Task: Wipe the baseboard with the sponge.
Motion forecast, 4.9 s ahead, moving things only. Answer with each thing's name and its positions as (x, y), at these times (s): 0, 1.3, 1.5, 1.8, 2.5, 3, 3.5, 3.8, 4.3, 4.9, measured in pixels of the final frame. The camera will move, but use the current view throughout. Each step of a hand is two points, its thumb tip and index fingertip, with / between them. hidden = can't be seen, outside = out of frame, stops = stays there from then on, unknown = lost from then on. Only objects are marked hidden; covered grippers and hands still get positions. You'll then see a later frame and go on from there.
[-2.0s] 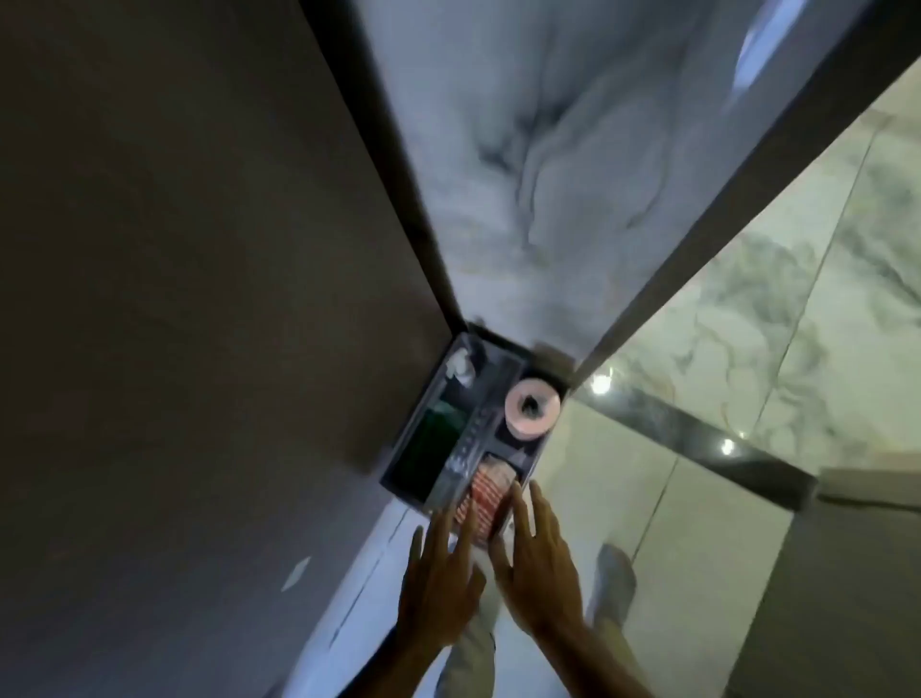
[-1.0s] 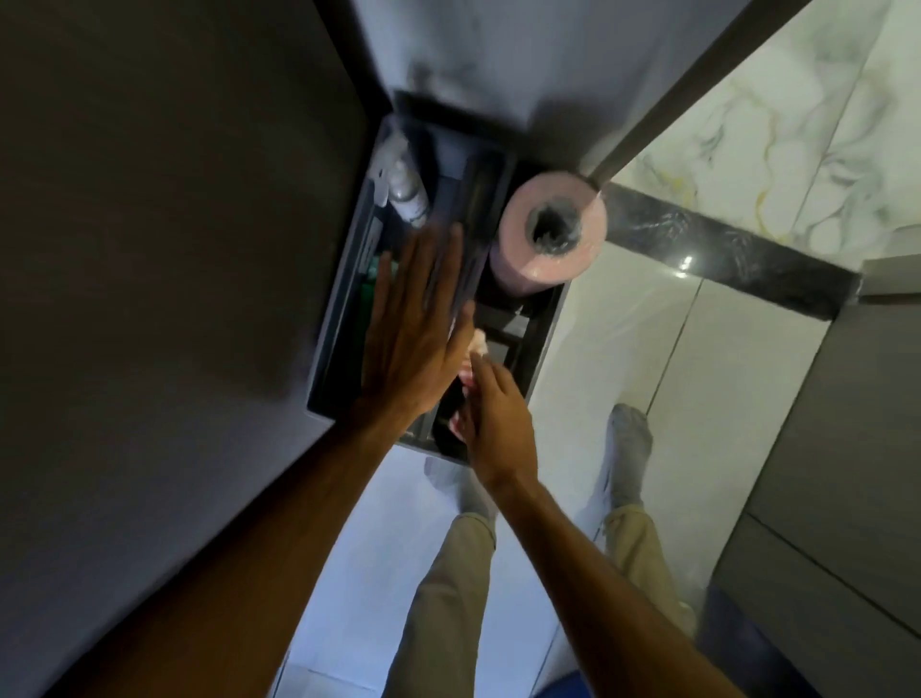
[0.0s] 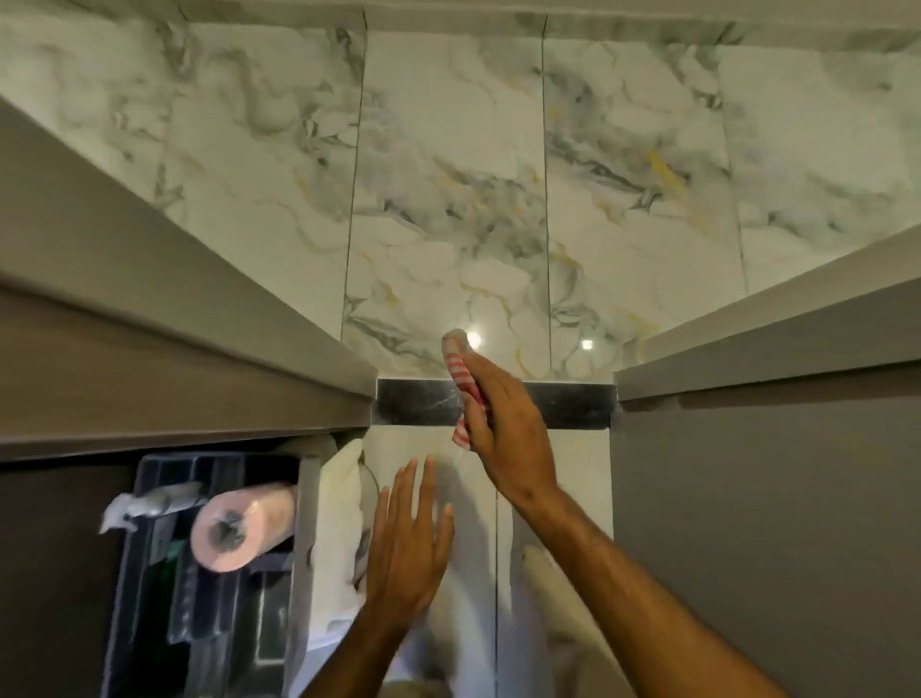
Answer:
red and white striped cleaning sponge: (463, 389) (396, 396) (459, 425) (450, 423) (535, 402) (553, 387) (567, 391) (593, 406) (590, 405) (536, 399)
left hand: (457, 500)/(427, 457) (415, 464)/(396, 445) (417, 465)/(399, 445) (430, 467)/(415, 445) (457, 465)/(446, 438) (483, 456)/(482, 427) stops
right hand: (459, 398)/(471, 356) (406, 428)/(399, 402) (455, 442)/(452, 411) (449, 443)/(445, 418) (510, 408)/(527, 388) (539, 390)/(558, 373) (552, 398)/(569, 381) (575, 406)/(597, 396) (565, 406)/(589, 392) (528, 425)/(534, 402)

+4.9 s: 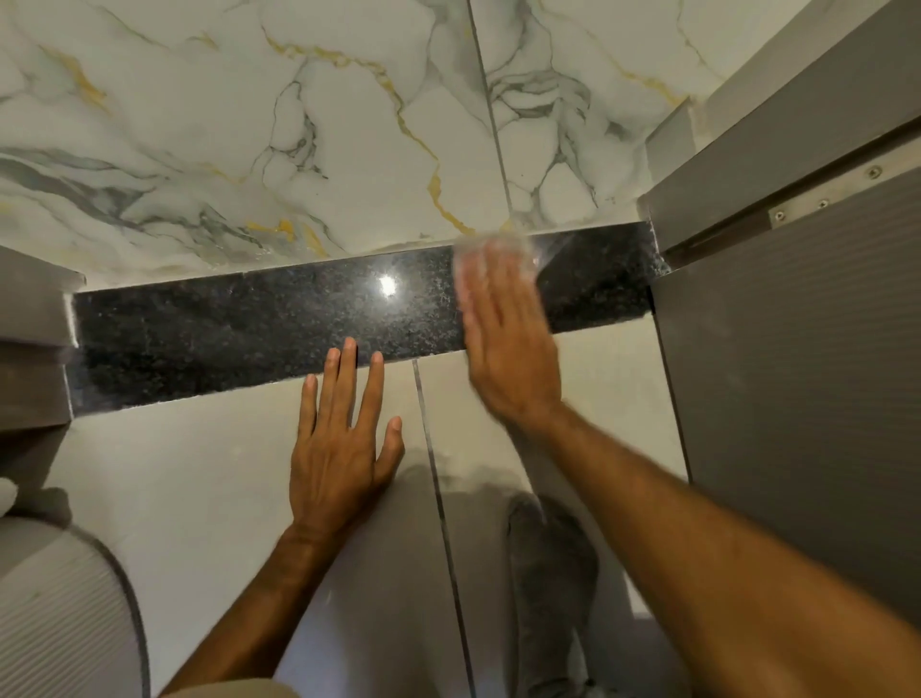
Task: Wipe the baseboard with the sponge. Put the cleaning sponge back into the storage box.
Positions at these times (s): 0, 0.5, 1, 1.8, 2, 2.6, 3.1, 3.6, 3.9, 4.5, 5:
red and white striped cleaning sponge: (494, 271) (421, 323) (376, 358) (318, 275) (274, 411) (307, 263) (299, 304) (272, 321) (206, 391) hidden hidden
left hand: (389, 418)/(366, 355) (380, 417)/(354, 359) (341, 445)/(308, 393) (259, 489)/(207, 448) (241, 509)/(191, 471) (245, 508)/(187, 470) (242, 508)/(185, 472) (218, 510)/(154, 481) (221, 510)/(149, 482) unknown
right hand: (485, 335)/(490, 279) (424, 376)/(410, 319) (400, 410)/(379, 354) (289, 340)/(277, 275) (318, 447)/(272, 400) (272, 297)/(277, 239) (280, 365)/(283, 299) (249, 377)/(249, 312) (243, 454)/(198, 402) unknown

